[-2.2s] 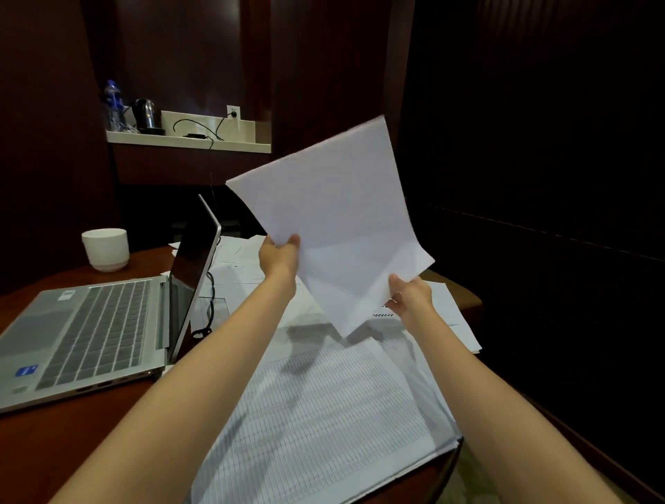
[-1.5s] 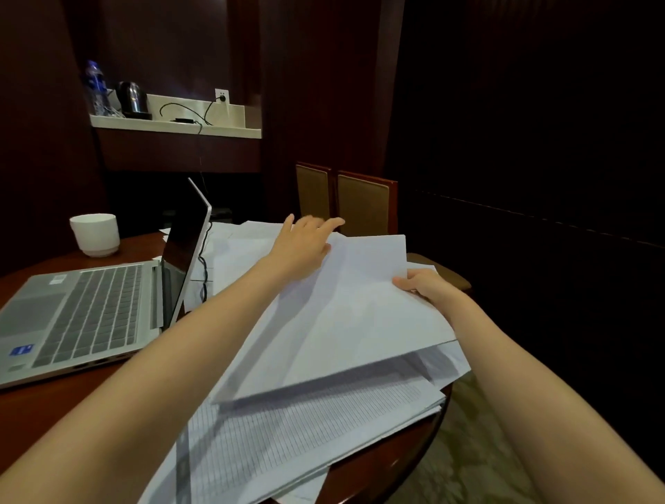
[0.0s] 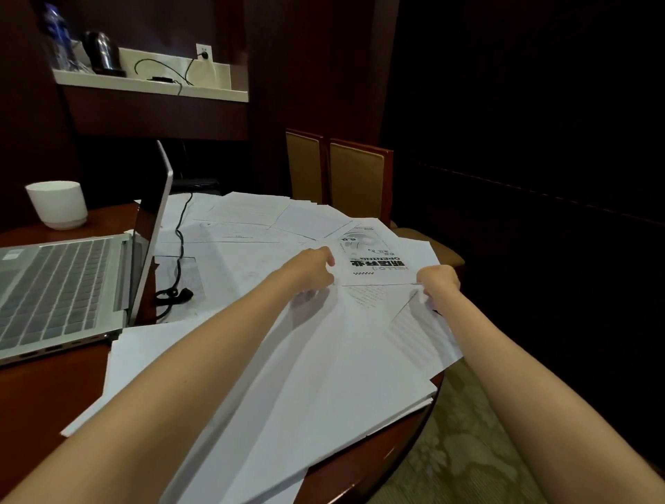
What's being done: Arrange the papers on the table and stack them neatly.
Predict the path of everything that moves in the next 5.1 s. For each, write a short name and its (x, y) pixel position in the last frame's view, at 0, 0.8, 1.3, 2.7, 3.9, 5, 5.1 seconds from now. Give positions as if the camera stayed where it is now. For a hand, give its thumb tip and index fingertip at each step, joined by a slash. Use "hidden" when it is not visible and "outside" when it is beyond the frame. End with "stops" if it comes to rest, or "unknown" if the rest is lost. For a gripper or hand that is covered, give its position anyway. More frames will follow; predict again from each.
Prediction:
sheets topped by an opening flyer: (369, 255) (380, 250) (378, 256) (348, 236) (328, 236) (311, 191) (306, 163)
left hand: (326, 274)/(331, 262) (356, 282)/(350, 258) (351, 279)/(345, 269) (301, 256)/(304, 249) (251, 218)/(274, 203) (257, 219)/(257, 208) (249, 200)/(251, 187)
right hand: (426, 280)/(424, 281) (404, 265)/(409, 268) (415, 268)/(424, 269) (377, 292)/(384, 286) (393, 237)/(391, 227) (359, 211)/(367, 198) (358, 185)/(368, 174)

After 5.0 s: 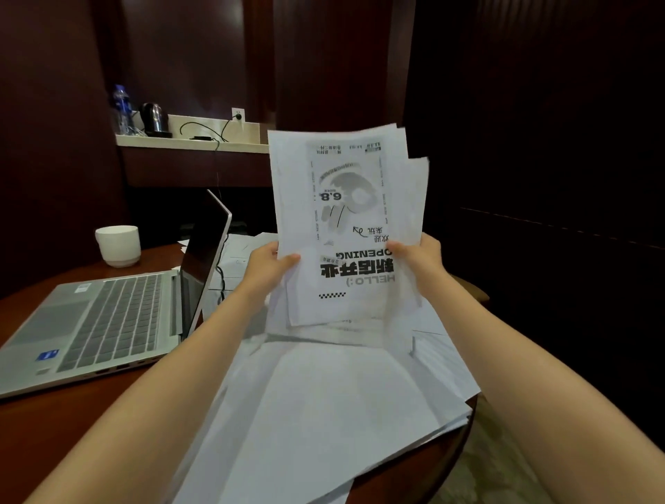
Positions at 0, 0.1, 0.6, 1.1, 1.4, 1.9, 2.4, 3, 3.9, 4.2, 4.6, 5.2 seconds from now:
thick stack of papers: (317, 426) (317, 426) (317, 426) (317, 426) (317, 426) (317, 426) (317, 426) (317, 426) (322, 414) (334, 365) (337, 271) (324, 306)
sheets topped by an opening flyer: (343, 229) (339, 204) (333, 225) (319, 227) (299, 214) (329, 245) (362, 294) (343, 370) (319, 400) (336, 353) (347, 268) (326, 320)
left hand: (297, 253)/(296, 244) (291, 237)/(291, 226) (290, 226)/(276, 222) (274, 236)/(272, 229) (271, 234)/(269, 228) (283, 241)/(242, 232) (275, 291)/(282, 272) (247, 334)/(249, 314) (215, 383)/(205, 342) (233, 356)/(193, 341) (241, 275)/(230, 246) (238, 274)/(202, 247)
right hand: (386, 244)/(392, 234) (385, 222)/(393, 212) (377, 226)/(383, 221) (358, 240)/(370, 229) (370, 249)/(404, 248) (386, 273)/(387, 264) (426, 306)/(431, 307) (402, 326)/(415, 331) (380, 352)/(380, 342) (408, 321)/(401, 307) (420, 264)/(420, 251) (397, 274)/(406, 261)

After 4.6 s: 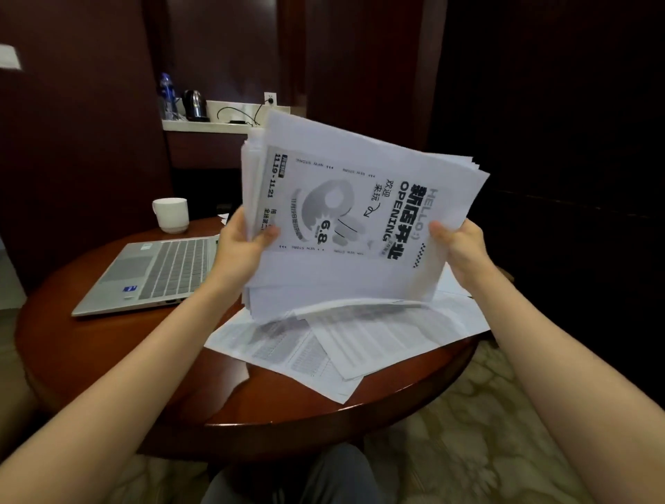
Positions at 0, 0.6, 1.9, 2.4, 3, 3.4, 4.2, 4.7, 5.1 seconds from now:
thick stack of papers: (353, 223) (342, 251) (327, 286) (326, 334) stops
sheets topped by an opening flyer: (359, 210) (342, 251) (324, 273) (323, 323) stops
blank white sheets: (434, 267) (434, 267) (434, 267) (434, 267) (434, 267) (448, 268) (470, 219) (401, 197) (376, 221)
left hand: (276, 223)/(268, 200) (274, 222)/(246, 202) (269, 266)/(258, 264) (256, 331)/(223, 272) (377, 280)/(394, 276) (433, 306)/(439, 294) (406, 223)/(418, 223) (320, 200)/(329, 201) (294, 237)/(305, 221)
right hand: (427, 223)/(429, 213) (407, 232)/(417, 223) (387, 269)/(390, 271) (383, 301)/(398, 300) (454, 296)/(479, 289) (476, 287)/(488, 295) (458, 196)/(454, 204) (459, 220)/(490, 216) (436, 232)/(437, 226)

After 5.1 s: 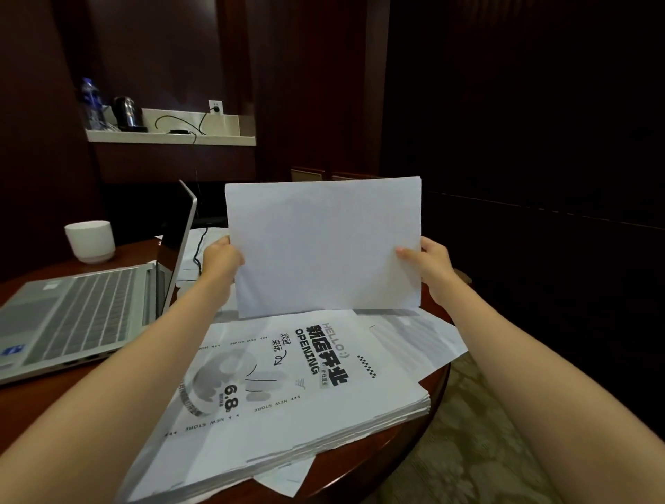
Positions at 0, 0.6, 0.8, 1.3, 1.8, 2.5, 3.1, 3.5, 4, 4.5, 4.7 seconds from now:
blank white sheets: (327, 246) (317, 251) (303, 291) (273, 385) (265, 406) (289, 394) stops
sheets with striped tables: (416, 340) (416, 340) (416, 340) (416, 340) (416, 340) (411, 331) (416, 326) (409, 274) (391, 220) (349, 164) (334, 206)
left hand: (237, 264)/(249, 244) (269, 229)/(260, 186) (281, 231)/(276, 196) (276, 287)/(286, 294) (266, 320)/(274, 317) (304, 307)/(300, 314) (302, 306)/(300, 312) (298, 306)/(300, 310) (338, 218)/(305, 185) (282, 195)/(248, 194) (257, 205)/(253, 201)
right hand: (397, 248)/(397, 241) (397, 255)/(398, 252) (385, 270)/(390, 262) (357, 285)/(353, 288) (349, 305)/(355, 306) (402, 316)/(428, 310) (416, 299)/(432, 305) (464, 241)/(459, 247) (432, 150)/(423, 154) (438, 151)/(436, 152) (413, 212)/(414, 206)

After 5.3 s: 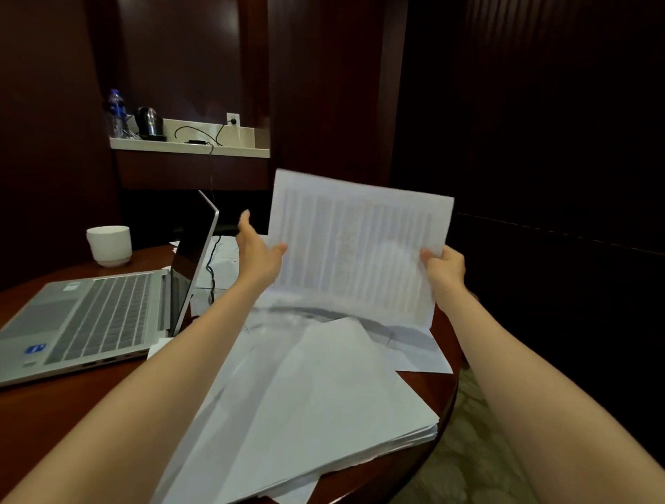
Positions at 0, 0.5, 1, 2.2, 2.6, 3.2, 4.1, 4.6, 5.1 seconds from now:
sheets with striped tables: (355, 247) (333, 320) (292, 390) (288, 405) (283, 400) (283, 395) (309, 396) stops
sheets topped by a stamped document: (316, 305) (316, 305) (316, 305) (316, 305) (313, 290) (308, 261) (397, 177) (382, 195) (337, 241)
left hand: (284, 241)/(248, 211) (312, 256)/(307, 219) (280, 307)/(282, 315) (300, 352)/(278, 339) (297, 350)/(302, 332) (296, 340)/(304, 325) (324, 277)/(291, 285) (292, 257)/(290, 244) (259, 268)/(262, 261)
right hand: (424, 252)/(421, 247) (394, 298)/(397, 292) (369, 309)/(367, 303) (379, 316)/(390, 307) (379, 324)/(383, 324) (376, 302)/(380, 304) (447, 237)/(451, 226) (447, 238)/(444, 230) (425, 245)/(422, 253)

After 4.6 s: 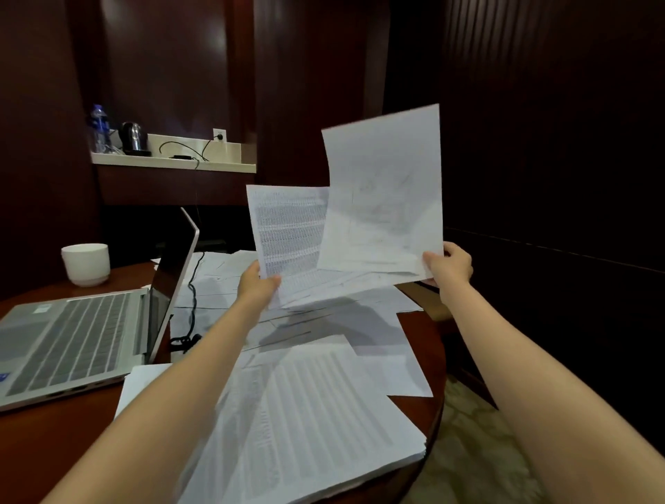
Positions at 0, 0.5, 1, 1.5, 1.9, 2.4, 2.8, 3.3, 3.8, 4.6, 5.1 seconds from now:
sheets topped by a stamped document: (364, 213) (321, 259) (321, 266) (327, 259) (329, 265) (321, 266) (320, 271) (322, 278) (326, 272) (308, 353) (280, 421)
left hand: (276, 275)/(273, 263) (241, 287)/(245, 280) (248, 284)/(251, 278) (226, 261)/(252, 265) (252, 260)/(246, 257) (245, 267)/(240, 255) (247, 245)/(234, 241) (262, 261)/(252, 253) (261, 255)/(252, 244) (285, 282)/(292, 283) (268, 349)/(276, 348)
right hand: (428, 255)/(426, 247) (408, 262)/(405, 270) (400, 240)/(402, 238) (407, 232)/(408, 231) (403, 228)/(406, 225) (384, 274)/(403, 259) (388, 255)/(396, 254) (388, 270)/(390, 264) (395, 266)/(390, 265) (363, 319)/(368, 319) (355, 342)/(358, 347)

